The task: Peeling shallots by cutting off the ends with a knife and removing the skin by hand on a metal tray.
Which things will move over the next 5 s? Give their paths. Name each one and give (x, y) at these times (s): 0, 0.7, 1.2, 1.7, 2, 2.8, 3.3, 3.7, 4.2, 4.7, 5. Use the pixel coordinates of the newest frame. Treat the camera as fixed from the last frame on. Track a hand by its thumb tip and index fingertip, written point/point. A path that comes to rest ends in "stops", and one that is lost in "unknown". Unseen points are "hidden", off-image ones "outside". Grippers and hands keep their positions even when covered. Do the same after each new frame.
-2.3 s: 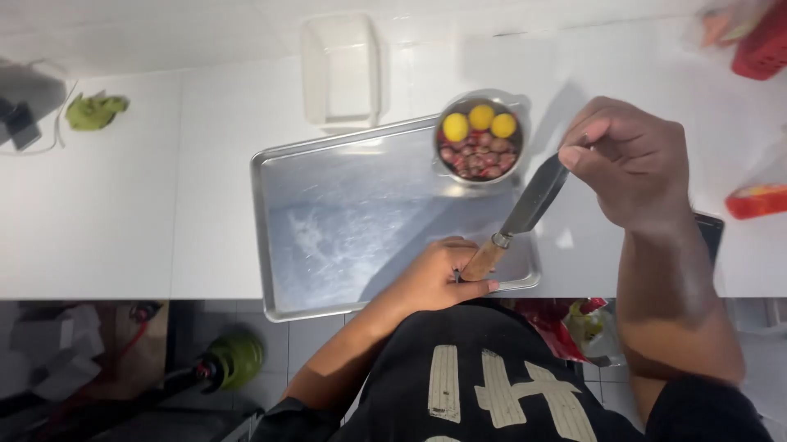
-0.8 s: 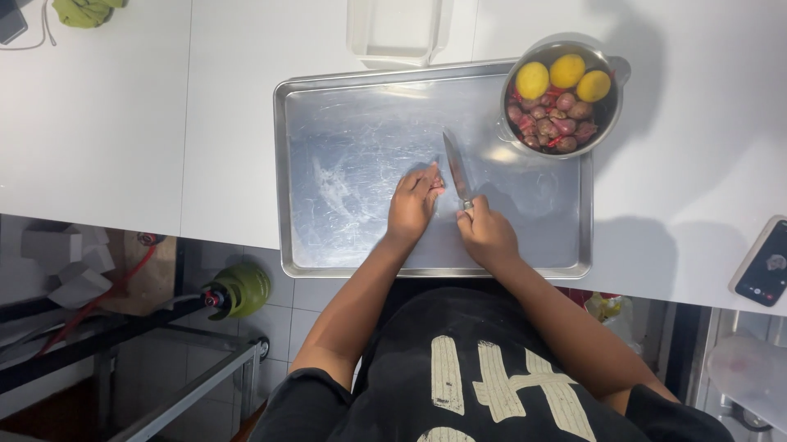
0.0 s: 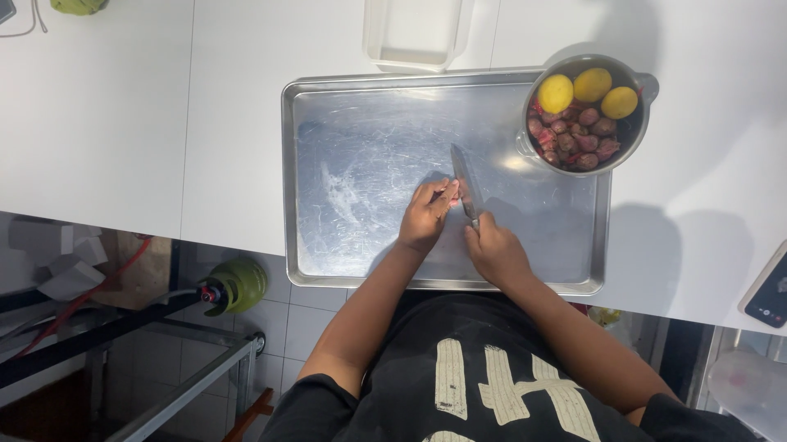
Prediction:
purple shallot: (451, 193) (453, 191) (448, 188) (426, 189) (419, 200) (359, 179) (360, 184) (353, 182) (359, 193) (368, 193) (379, 191)
left hand: (456, 203)/(456, 183) (455, 202)/(455, 186) (455, 204)/(447, 187) (427, 213)/(415, 188) (421, 234)/(405, 201) (308, 194)/(312, 166) (312, 212)/(318, 181) (294, 208)/(299, 182) (295, 218)/(301, 194) (303, 209)/(317, 180) (314, 213)/(322, 189)
right hand: (470, 227)/(479, 235) (461, 220)/(469, 225) (457, 220)/(471, 223) (460, 222)/(472, 199) (412, 216)/(413, 210) (359, 203)/(381, 196) (297, 203)/(297, 184) (296, 206)/(296, 193) (310, 206)/(308, 213) (343, 210)/(337, 207) (380, 219)/(385, 200)

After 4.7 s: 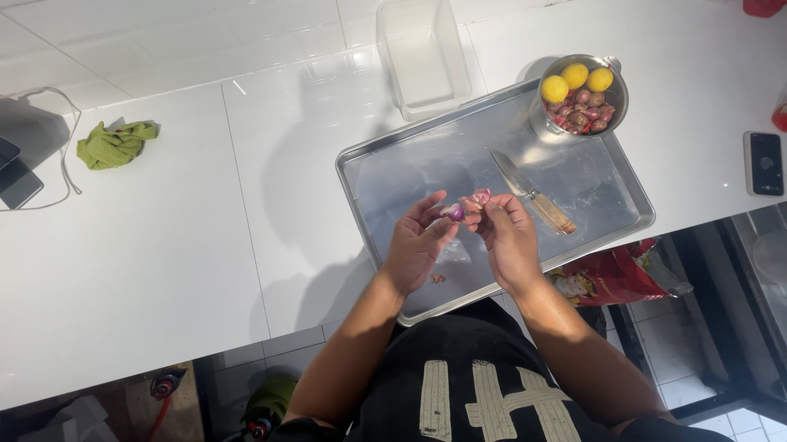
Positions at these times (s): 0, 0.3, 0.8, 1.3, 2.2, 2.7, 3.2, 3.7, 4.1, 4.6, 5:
wooden-handled knife: (531, 193) (531, 193) (531, 193) (531, 193) (531, 193) (531, 193) (531, 192) (530, 191) (577, 213) (559, 212) (552, 218)
purple shallot: (454, 212) (449, 215) (458, 218) (467, 214) (406, 109) stops
small purple shallot clove: hidden hidden (444, 217) (438, 222) (420, 223) (449, 206) (425, 91) (390, 52) stops
purple shallot: hidden hidden hidden hidden hidden hidden hidden hidden hidden (511, 115) (379, 236)
left hand: (451, 219)/(446, 195) (451, 225)/(446, 205) (458, 226)/(453, 206) (450, 222)/(451, 209) (453, 205)/(447, 201) (475, 189)/(472, 185) (436, 231)/(432, 224) (543, 143)/(546, 137) (547, 120)/(552, 117) (516, 127)/(515, 105) (387, 225)/(379, 240)
right hand: (488, 204)/(482, 204) (481, 224)/(479, 207) (455, 226)/(459, 208) (474, 217)/(471, 203) (461, 210)/(460, 198) (485, 187)/(483, 185) (480, 96)/(487, 83) (539, 221)/(553, 196) (605, 234)/(610, 224) (575, 240)/(589, 228) (551, 262)/(583, 234)

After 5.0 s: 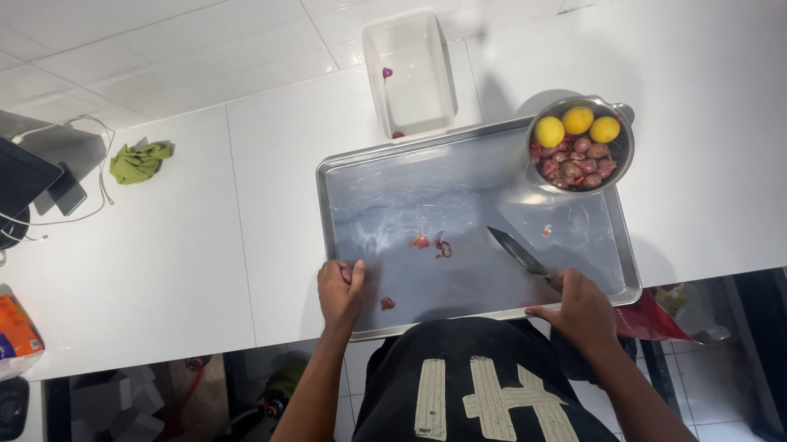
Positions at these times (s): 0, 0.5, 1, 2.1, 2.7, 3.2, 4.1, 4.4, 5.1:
wooden-handled knife: (534, 264) (434, 57) (414, 84) (419, 256) (424, 240) (420, 231) (395, 231) (392, 230) (382, 218)
metal tray: (477, 225) (477, 232) (484, 235) (470, 192) stops
steel pot of shallots and lemons: (579, 146) (573, 151) (568, 148) (573, 114) stops
clear plastic container: (409, 76) (410, 85) (382, 75) (365, 82) stops
purple shallot: (397, 134) (397, 134) (345, 90) stops
small purple shallot clove: (386, 72) (386, 72) (407, 69) (399, 79) stops
purple shallot: (348, 273) (328, 275) (327, 293) (349, 244) (403, 228) (393, 220) stops
left hand: (355, 263)/(349, 276) (328, 272)/(327, 281) (332, 284)/(331, 292) (355, 239)/(350, 236) (405, 232)/(403, 222) (398, 221)/(389, 205) (401, 225)/(396, 213) stops
right hand: (525, 313)/(565, 286) (431, 94)/(455, 83) (384, 103)/(401, 116) (445, 270)/(459, 267) (444, 257)/(460, 253) (438, 251)/(452, 250) (421, 259)/(439, 264) (421, 257)/(438, 263) (413, 244)/(427, 249)

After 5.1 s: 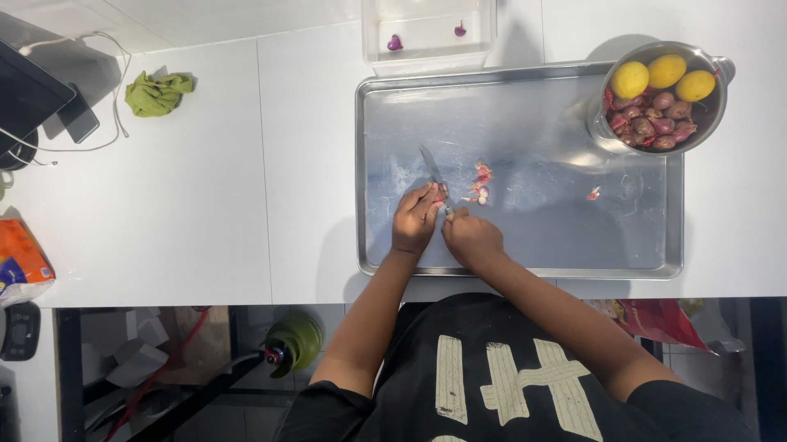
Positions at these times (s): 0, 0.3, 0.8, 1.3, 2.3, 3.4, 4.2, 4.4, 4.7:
wooden-handled knife: (443, 194) (465, 192) (460, 208) stops
purple shallot: (438, 194) (430, 188) (436, 193) (429, 181) (458, 191) (431, 184) (420, 171) (428, 177) (445, 183)
pale brown shallot clove: hidden hidden hidden hidden hidden (467, 183) (448, 55) (436, 18) (436, 18)
left hand: (443, 202)/(436, 185) (438, 197)/(424, 178) (442, 215)/(428, 188) (413, 204)/(424, 179) (443, 210)/(445, 191) (410, 185)/(431, 173) (411, 162)/(413, 148) (417, 176)/(416, 162) (446, 188)/(436, 174)
right hand: (449, 220)/(462, 227) (464, 220)/(482, 220) (445, 201)/(446, 202) (473, 202)/(474, 206) (459, 210)/(454, 193) (463, 184)/(462, 148) (440, 69)/(483, 22) (418, 172)/(431, 142) (446, 178)/(444, 177)

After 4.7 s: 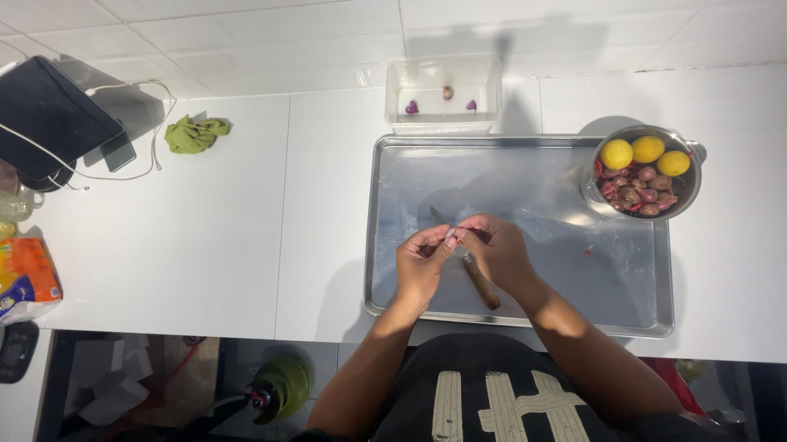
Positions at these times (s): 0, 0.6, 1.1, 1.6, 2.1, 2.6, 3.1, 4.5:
purple shallot: (453, 235) (464, 238) (469, 241) (414, 109) (415, 98) stops
reddish shallot: hidden hidden hidden hidden hidden (581, 213) (410, 272) (439, 254)
left hand: (457, 240)/(448, 227) (463, 243)/(457, 232) (468, 240)/(468, 234) (430, 105)/(434, 97) (456, 194)/(463, 174) (470, 264)/(468, 241) (428, 280)/(419, 265) (441, 256)/(440, 249)
right hand: (458, 231)/(456, 230) (478, 235)/(479, 240) (482, 236)/(485, 241) (532, 238)/(534, 214) (660, 173)/(654, 171) (576, 219)/(581, 214) (471, 290)/(485, 268) (467, 288)/(477, 294)

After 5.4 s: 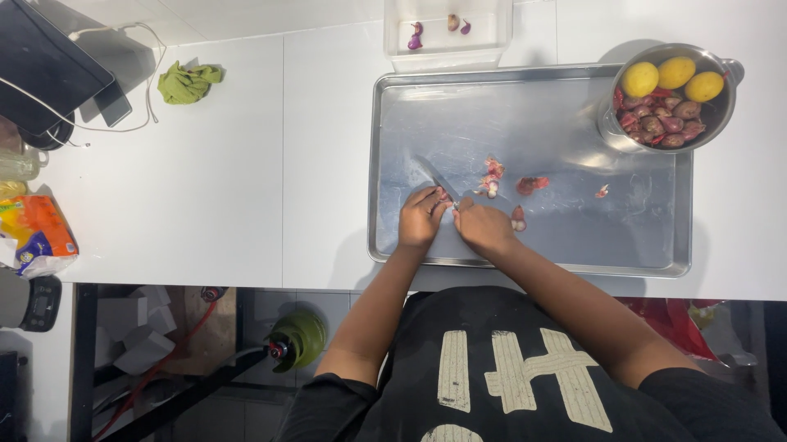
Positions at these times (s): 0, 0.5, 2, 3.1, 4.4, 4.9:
wooden-handled knife: (450, 194) (477, 188) (465, 179) stops
reddish shallot: (444, 199) (437, 200) (460, 186) stops
left hand: (452, 201)/(443, 188) (446, 207)/(439, 191) (458, 195)/(457, 174) (453, 197)/(458, 175) (452, 194)/(452, 174) (459, 198)/(456, 180)
right hand: (457, 212)/(470, 216) (475, 208)/(493, 195) (472, 186)/(466, 187) (461, 191)/(468, 193) (483, 184)/(482, 185) (470, 190)/(465, 192)

